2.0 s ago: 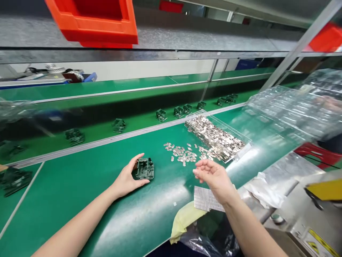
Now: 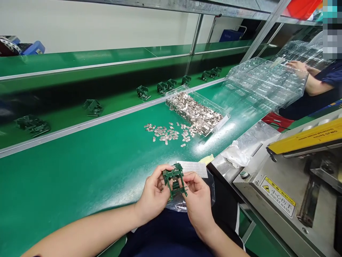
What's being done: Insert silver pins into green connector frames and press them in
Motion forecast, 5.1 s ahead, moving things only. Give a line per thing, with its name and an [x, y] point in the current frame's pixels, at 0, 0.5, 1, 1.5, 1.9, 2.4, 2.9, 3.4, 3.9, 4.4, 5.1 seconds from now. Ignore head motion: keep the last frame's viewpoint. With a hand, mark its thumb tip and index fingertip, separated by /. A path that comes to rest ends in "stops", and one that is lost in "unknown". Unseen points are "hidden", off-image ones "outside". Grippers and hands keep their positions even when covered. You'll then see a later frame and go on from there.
green connector frame: hidden hidden hidden hidden hidden outside outside outside outside outside [242, 203]
green connector frame: [175, 180] [184, 174] [196, 164] [196, 160] [197, 161] [195, 152] [192, 174] [196, 178] outside outside outside
left hand: [177, 182]/[173, 171] [190, 175]/[186, 164] [196, 169]/[197, 158] [195, 164]/[199, 155] [195, 165]/[200, 155] [196, 157]/[197, 147] [192, 174]/[191, 164] [195, 181]/[195, 169] outside outside [250, 217]/[259, 196]
right hand: [178, 180]/[181, 182] [197, 183]/[197, 181] [197, 185]/[192, 187] [194, 179]/[191, 185] [191, 181]/[193, 185] [193, 185]/[193, 185] [203, 179]/[200, 177] [200, 179]/[205, 182] outside outside outside

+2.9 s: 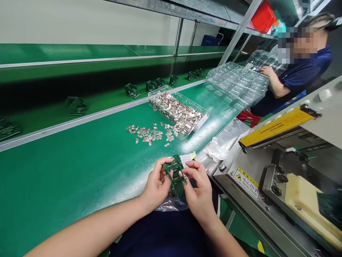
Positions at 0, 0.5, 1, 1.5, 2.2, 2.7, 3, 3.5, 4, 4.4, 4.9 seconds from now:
green connector frame: [331, 207] [331, 207] [331, 207] [327, 190] [216, 191] [217, 176] [130, 94] stops
green connector frame: [175, 172] [179, 175] [282, 244] outside [323, 206] stops
green connector frame: [76, 105] [76, 105] [76, 105] [76, 105] [76, 105] [76, 105] [76, 105] [83, 115] [90, 125] [97, 154] [128, 159]
small silver metal pin: hidden hidden hidden hidden hidden hidden hidden hidden hidden [154, 130] [151, 170]
left hand: [174, 171]/[172, 162] [176, 178]/[176, 167] [281, 235]/[301, 195] outside [225, 205]/[232, 185] [214, 185]/[222, 166] [137, 95]/[129, 87] [106, 96]/[95, 84] [94, 122]/[88, 114] [96, 170]/[83, 137] [133, 174]/[125, 152]
right hand: [184, 175]/[180, 174] [180, 175]/[185, 178] outside outside outside unknown

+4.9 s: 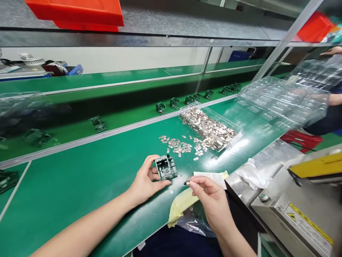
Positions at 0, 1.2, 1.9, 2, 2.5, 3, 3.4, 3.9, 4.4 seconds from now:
green connector frame: [166, 168] [186, 192] [204, 203] [206, 184] [219, 181] [214, 181] [214, 179] [205, 184] [207, 192]
left hand: [170, 183]/[163, 161] [185, 194]/[184, 183] [204, 201]/[200, 187] [209, 188]/[204, 175] [216, 184]/[217, 172] [209, 185]/[214, 174] [210, 181]/[214, 171] [207, 185]/[200, 174] [207, 195]/[203, 181]
right hand: [191, 183]/[190, 185] [190, 193]/[194, 194] [213, 204]/[216, 205] [221, 204]/[219, 202] [214, 199]/[207, 202] [204, 204]/[201, 205] [200, 204]/[199, 206] [221, 207]/[218, 202] [209, 196]/[207, 194]

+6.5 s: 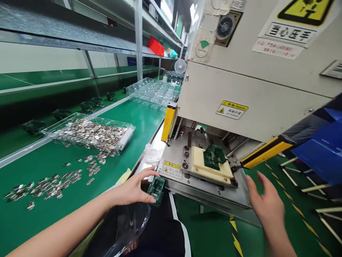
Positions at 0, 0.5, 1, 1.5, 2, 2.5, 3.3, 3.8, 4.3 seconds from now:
green connector frame: [156, 189] [152, 185] outside outside stops
green connector frame: outside outside outside outside outside hidden outside [42, 229] [49, 231]
left hand: [155, 202]/[159, 177] [145, 197]/[155, 172] outside outside outside outside [15, 230]/outside [72, 228]/[63, 210] [70, 230]/[72, 212]

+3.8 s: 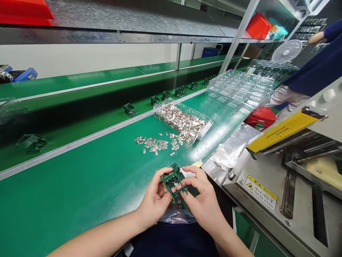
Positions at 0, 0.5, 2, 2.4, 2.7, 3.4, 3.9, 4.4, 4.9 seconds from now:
green connector frame: [175, 181] [175, 185] [189, 173] [189, 170] [188, 169] [180, 175] [183, 184] [217, 209] hidden
left hand: [176, 188]/[173, 172] [172, 187]/[173, 176] [188, 176]/[188, 166] [187, 173]/[186, 163] [185, 172]/[186, 161] [181, 177]/[175, 168] [181, 186]/[178, 175] [209, 205]/[212, 192] outside
right hand: [183, 187]/[179, 189] [179, 185]/[178, 187] [182, 193]/[178, 197] [180, 193]/[176, 195] [177, 193]/[179, 195] [194, 194]/[194, 193] [184, 185]/[184, 187] [219, 233]/[230, 192] unknown

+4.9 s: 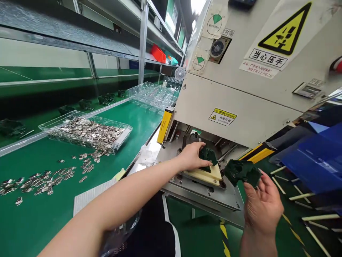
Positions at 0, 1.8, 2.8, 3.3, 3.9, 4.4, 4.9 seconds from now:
green connector frame: [207, 156] outside outside stops
green connector frame: hidden hidden outside outside outside [22, 222] [21, 228]
left hand: [213, 166]/[207, 144] outside outside outside [10, 226]/outside [48, 230]/[47, 206] [44, 227]/[50, 211]
right hand: [243, 179]/[259, 169] [99, 170]/[102, 163] [59, 158]/[63, 156] [56, 158]/[60, 157] [59, 195]/[68, 190] [57, 218]/[56, 222] [60, 217]/[61, 219]

